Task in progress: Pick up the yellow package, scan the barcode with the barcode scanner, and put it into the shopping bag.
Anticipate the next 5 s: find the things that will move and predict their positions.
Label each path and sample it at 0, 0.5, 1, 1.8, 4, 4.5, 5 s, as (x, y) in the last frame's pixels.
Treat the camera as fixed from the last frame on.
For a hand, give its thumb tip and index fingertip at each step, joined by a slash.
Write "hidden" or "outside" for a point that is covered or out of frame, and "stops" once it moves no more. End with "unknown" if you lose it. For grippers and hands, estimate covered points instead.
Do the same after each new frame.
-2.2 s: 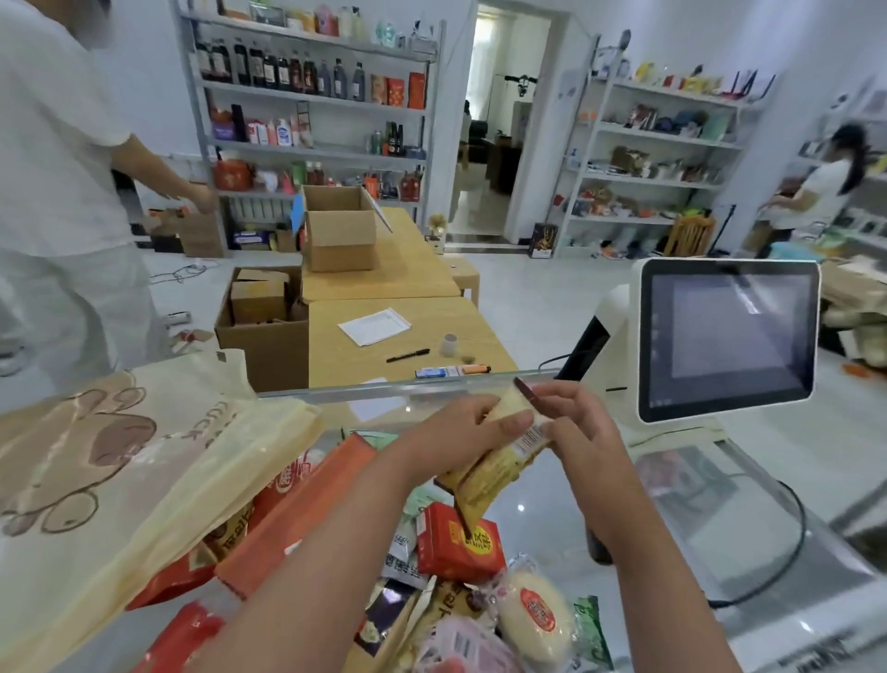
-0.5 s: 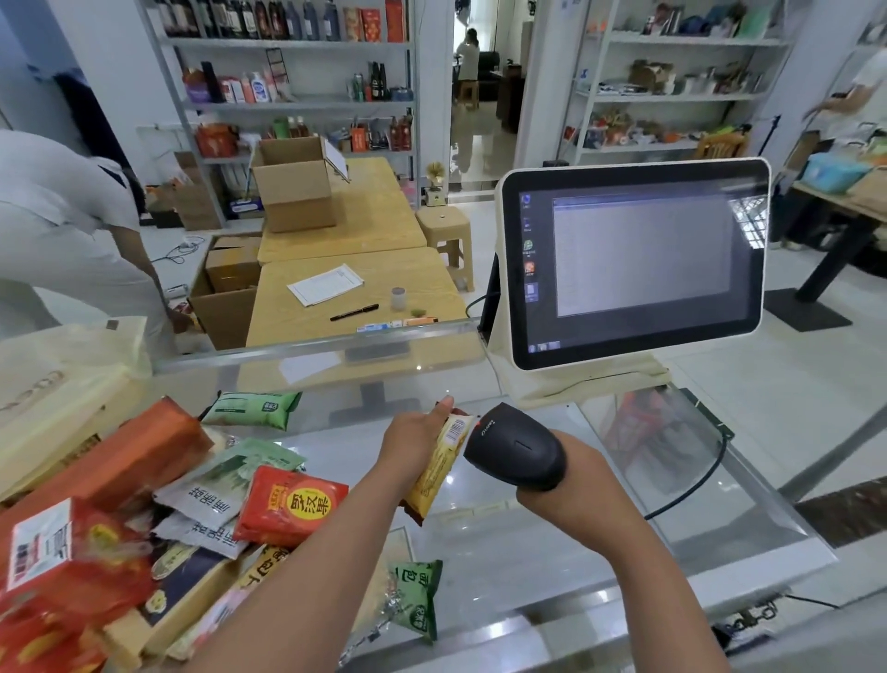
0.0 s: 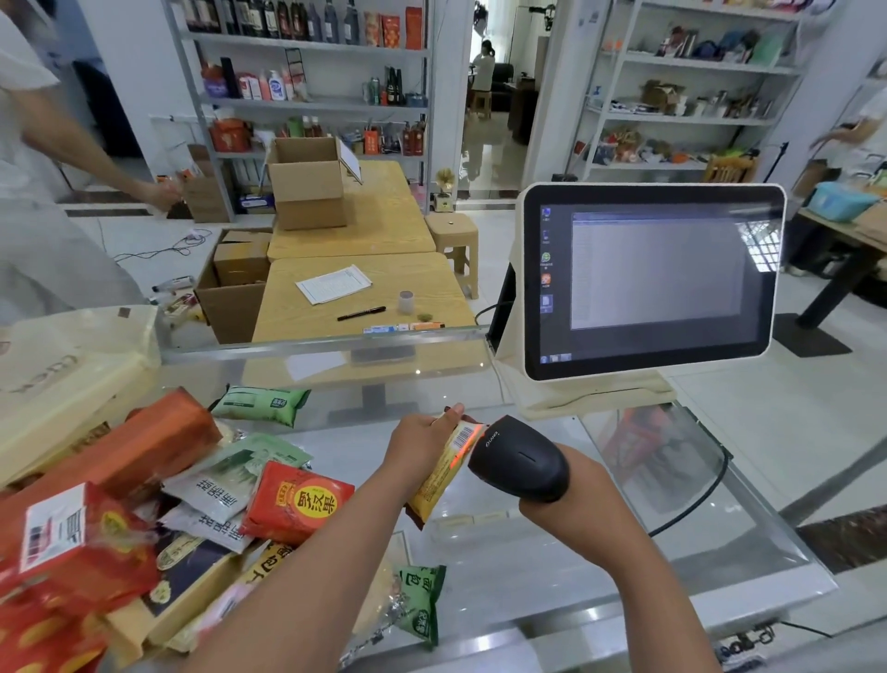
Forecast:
yellow snack package: (445, 468) (440, 466) (433, 464) (394, 419) hidden outside outside
black barcode scanner: (521, 462) (520, 459) (499, 480) (431, 482) stops
pale yellow shopping bag: (69, 382) (69, 382) (69, 382) (69, 382) outside outside outside
left hand: (456, 401)/(456, 440) (450, 398)/(448, 438) (434, 395)/(436, 431) (393, 370)/(398, 386) outside outside outside
right hand: (530, 497)/(528, 480) (528, 492)/(527, 476) (502, 524)/(506, 496) (388, 423)/(386, 410) unknown

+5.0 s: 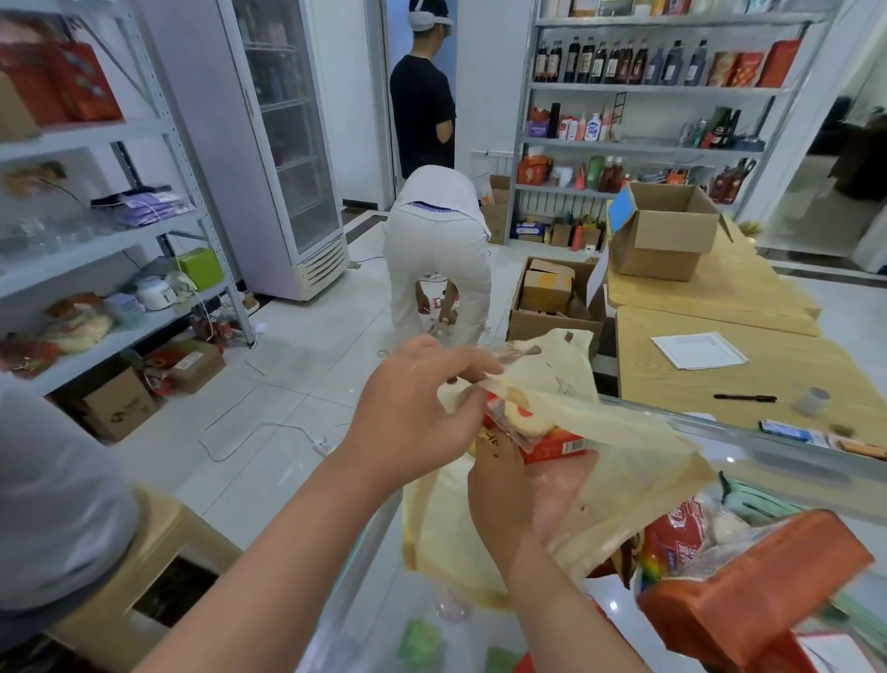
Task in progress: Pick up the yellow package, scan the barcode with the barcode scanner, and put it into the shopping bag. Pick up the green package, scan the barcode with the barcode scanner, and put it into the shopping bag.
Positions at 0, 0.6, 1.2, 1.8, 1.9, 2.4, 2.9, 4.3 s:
pale yellow shopping bag: (561, 465) (519, 481) (603, 475) (674, 500) (673, 511) (616, 504) (854, 495) (854, 495)
green snack bar package: (759, 504) (759, 504) (759, 504) (759, 504) (759, 504) (759, 504) (786, 524) outside
left hand: (483, 388)/(504, 370) (543, 436)/(557, 438) (610, 435)/(615, 423) (647, 423)/(655, 409) (640, 431)/(644, 431) (821, 502)/(815, 518) outside outside
right hand: (486, 469)/(479, 435) (604, 445)/(647, 420) (800, 396)/(779, 376) (856, 400)/(826, 392) (832, 409)/(801, 398) outside (877, 562)/(863, 527) outside

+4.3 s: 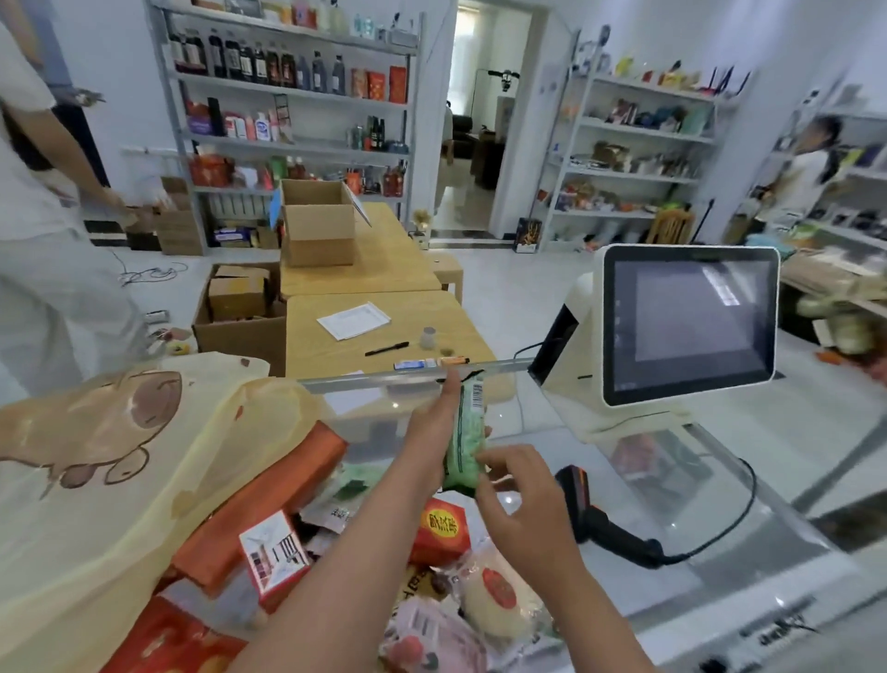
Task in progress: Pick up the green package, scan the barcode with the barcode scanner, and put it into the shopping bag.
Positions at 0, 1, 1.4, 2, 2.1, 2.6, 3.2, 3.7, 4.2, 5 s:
black barcode scanner: (583, 511) (620, 498) (655, 490) (652, 489) (653, 489) (617, 504) (602, 505) stops
pale yellow shopping bag: (118, 479) (118, 479) (118, 479) (118, 479) (118, 479) (118, 479) (118, 479) (118, 479) (41, 521) outside
green snack bar package: (467, 433) (499, 511) (507, 509) (513, 509) (515, 509) (517, 509) (513, 463) (357, 405) (267, 406) (73, 478)
left hand: (456, 366)/(480, 402) (557, 446)/(563, 486) (567, 451)/(575, 488) (566, 451)/(574, 490) (566, 451)/(575, 489) (565, 453)/(573, 490) (537, 406)/(552, 436) (335, 345)/(330, 354) (135, 461)/(136, 442) outside
right hand: (477, 477)/(471, 461) (630, 523)/(635, 513) (667, 519)/(683, 517) (662, 518)/(680, 515) (662, 519)/(679, 516) (630, 542)/(622, 515) (568, 472)/(570, 442) (391, 425)/(388, 404) (252, 421)/(232, 414) (10, 489)/(50, 464)

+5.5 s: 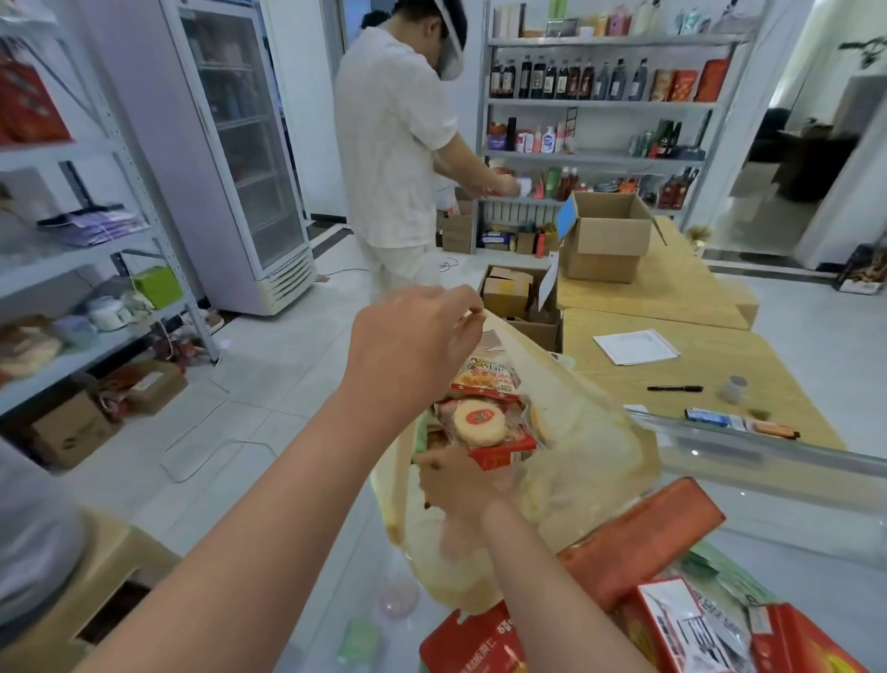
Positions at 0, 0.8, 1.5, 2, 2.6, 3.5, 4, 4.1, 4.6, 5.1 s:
pale yellow shopping bag: (520, 465) (490, 490) (719, 465) stops
green snack bar package: (423, 437) (415, 497) stops
flat green and white pouch: (721, 590) (703, 582) (689, 576) (708, 572) outside outside outside outside outside outside
left hand: (477, 310)/(473, 310) (551, 455)/(565, 431) (809, 496)/(808, 498) (836, 489)/(825, 489) outside outside outside outside outside outside
right hand: (433, 471)/(417, 485) (551, 488)/(525, 511) (701, 647)/(722, 612) (751, 608)/(745, 618) outside outside outside outside outside outside

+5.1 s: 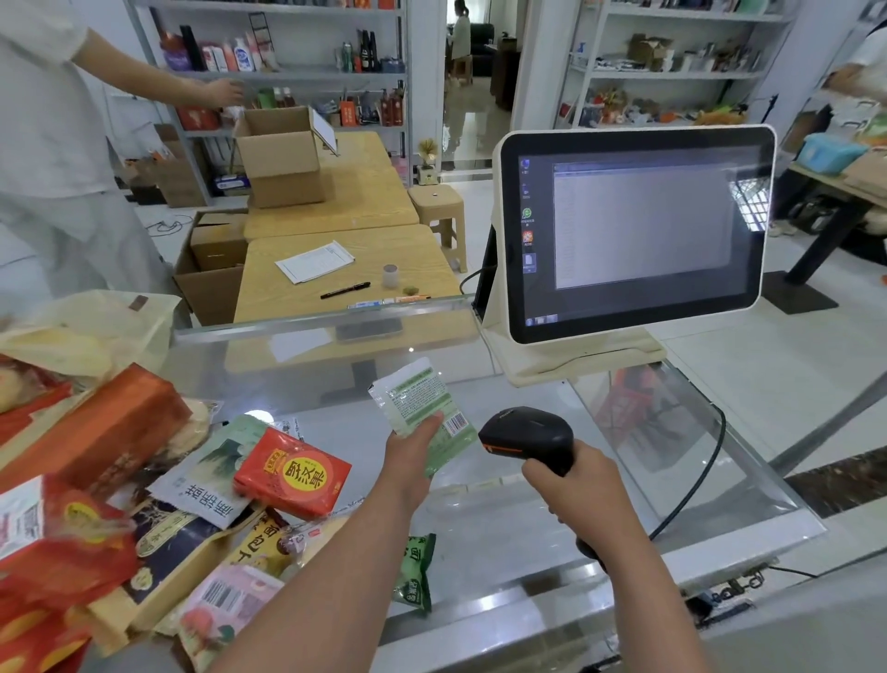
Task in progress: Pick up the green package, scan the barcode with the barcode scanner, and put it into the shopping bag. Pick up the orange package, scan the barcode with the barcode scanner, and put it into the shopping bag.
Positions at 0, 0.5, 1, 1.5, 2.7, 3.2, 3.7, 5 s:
black barcode scanner: (531, 438) (504, 463) stops
pale yellow shopping bag: (80, 354) (80, 354) (80, 354) (80, 354) outside outside outside (43, 361)
flat green and white pouch: (423, 413) (425, 413) (408, 356) (263, 318) hidden hidden hidden hidden
orange box-shaped package: (94, 434) (94, 434) (94, 434) (94, 434) (94, 434) (94, 434) (94, 434) (115, 257)
left hand: (442, 416)/(439, 405) (442, 411)/(442, 402) (362, 342)/(425, 347) (128, 302)/(125, 276) outside outside outside (13, 213)/(48, 265)
right hand: (530, 464)/(535, 469) (501, 503)/(509, 472) (387, 383)/(422, 336) (227, 323)/(239, 304) unknown

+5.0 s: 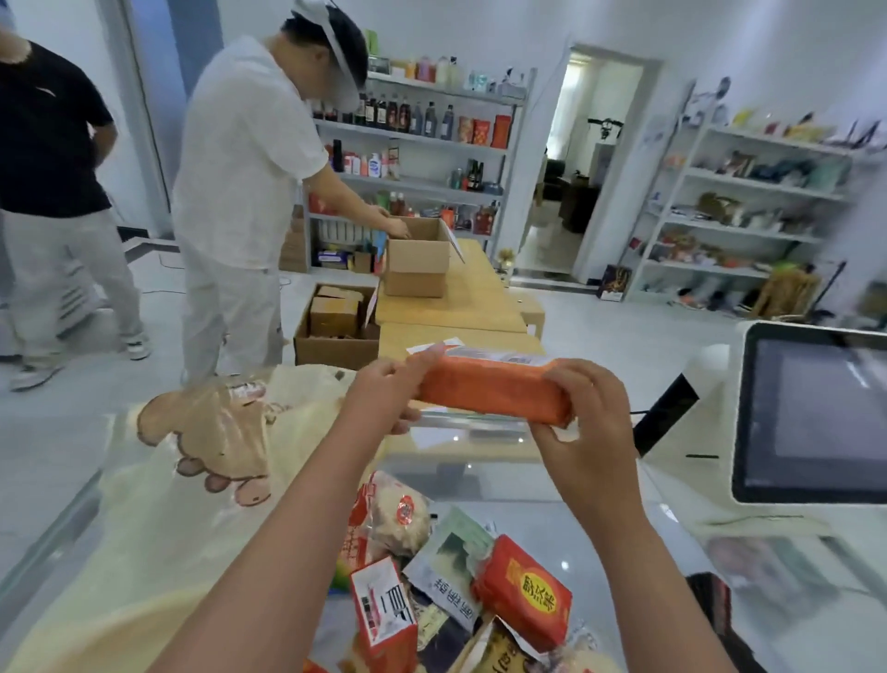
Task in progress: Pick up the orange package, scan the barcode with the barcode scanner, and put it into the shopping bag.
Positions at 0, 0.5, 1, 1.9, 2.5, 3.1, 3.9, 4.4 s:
black barcode scanner: (715, 613) (715, 613) (715, 613) (715, 613) (708, 624) (757, 587) (757, 585) (690, 600)
orange box-shaped package: (492, 384) (545, 416) (626, 445) (640, 518) (641, 534) (651, 541) stops
left hand: (436, 343)/(421, 376) (532, 390)/(484, 398) (607, 440)/(585, 432) (630, 516)/(603, 493) (638, 546)/(607, 510) (637, 560)/(618, 513) (633, 559)/(616, 514) (641, 549)/(620, 509)
right hand: (540, 415)/(544, 372) (534, 468)/(544, 435) (685, 477)/(690, 469) (741, 552)/(739, 531) outside/(715, 621) (757, 619)/(763, 591) (770, 625)/(769, 606) (691, 642)/(707, 583)

